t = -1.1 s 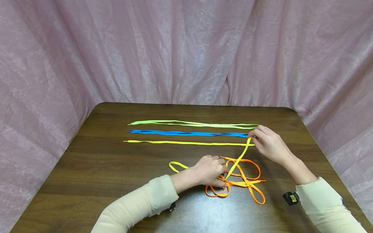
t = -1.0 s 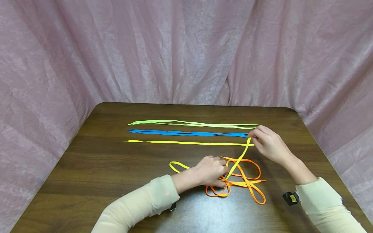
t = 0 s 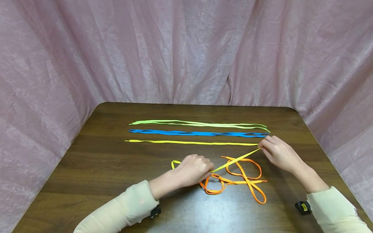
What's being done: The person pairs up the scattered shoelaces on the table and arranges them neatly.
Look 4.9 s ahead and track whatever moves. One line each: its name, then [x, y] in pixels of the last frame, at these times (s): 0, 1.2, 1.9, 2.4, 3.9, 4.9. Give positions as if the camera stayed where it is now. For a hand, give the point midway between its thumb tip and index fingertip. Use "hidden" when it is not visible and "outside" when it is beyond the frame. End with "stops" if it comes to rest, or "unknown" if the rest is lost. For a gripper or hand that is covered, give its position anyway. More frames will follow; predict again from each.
yellow shoelace: [214, 171] [190, 154] [199, 149] [201, 147] [199, 145] [199, 145]
left hand: [207, 172] [163, 156] [140, 150] [126, 148] [121, 141] [124, 141]
right hand: [258, 148] [272, 149] [275, 149] [278, 150] [272, 147] [271, 147]

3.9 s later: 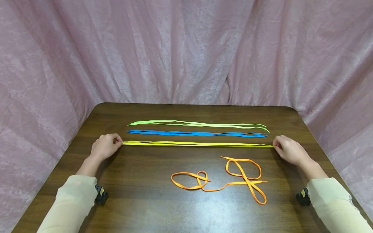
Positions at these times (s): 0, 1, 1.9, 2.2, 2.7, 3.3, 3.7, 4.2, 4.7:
left hand: [120, 142] [123, 142] [123, 140] [124, 138] [136, 139] [156, 149] [175, 158] [194, 172] [199, 178]
right hand: [272, 147] [271, 147] [271, 147] [269, 145] [257, 145] [246, 154] [240, 160] [236, 168] [233, 175]

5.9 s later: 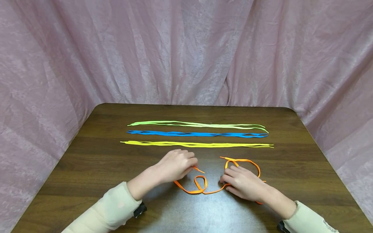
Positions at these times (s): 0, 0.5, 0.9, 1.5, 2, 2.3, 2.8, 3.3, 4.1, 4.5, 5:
orange shoelace: [204, 179] [204, 178] [201, 172] [191, 170] [186, 158] [187, 156] [190, 154] [192, 153] [195, 152] stops
left hand: [192, 167] [175, 162] [161, 160] [140, 156] [124, 154] [120, 152] [117, 151] [115, 150] [116, 149] [118, 150] [120, 150]
right hand: [222, 185] [222, 183] [223, 176] [233, 165] [246, 158] [251, 156] [258, 154] [264, 154] [271, 153] stops

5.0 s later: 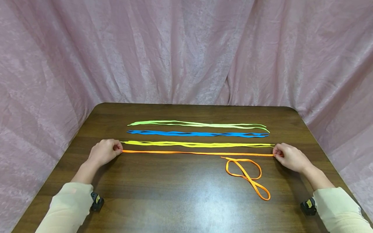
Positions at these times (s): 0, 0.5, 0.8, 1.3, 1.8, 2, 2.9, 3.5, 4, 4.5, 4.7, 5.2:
left hand: [120, 150] [121, 152] [122, 152] [122, 151] [128, 148] [134, 147] [169, 153] [196, 154] [215, 157] [227, 158] stops
right hand: [273, 155] [274, 156] [273, 156] [271, 156] [270, 156] [268, 156] [257, 179] [255, 185] [258, 182] [265, 172] [267, 169] [267, 168]

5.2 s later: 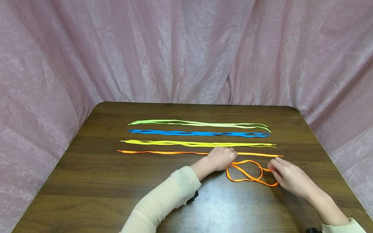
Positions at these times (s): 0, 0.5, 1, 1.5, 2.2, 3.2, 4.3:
orange shoelace: [227, 172] [227, 173] [225, 176] [224, 187] [212, 164] [200, 158] [200, 156]
left hand: [230, 158] [228, 161] [210, 160] [181, 153] [143, 152] [120, 153] [119, 152]
right hand: [267, 169] [268, 169] [267, 166] [268, 162] [269, 160] [273, 161] [278, 158]

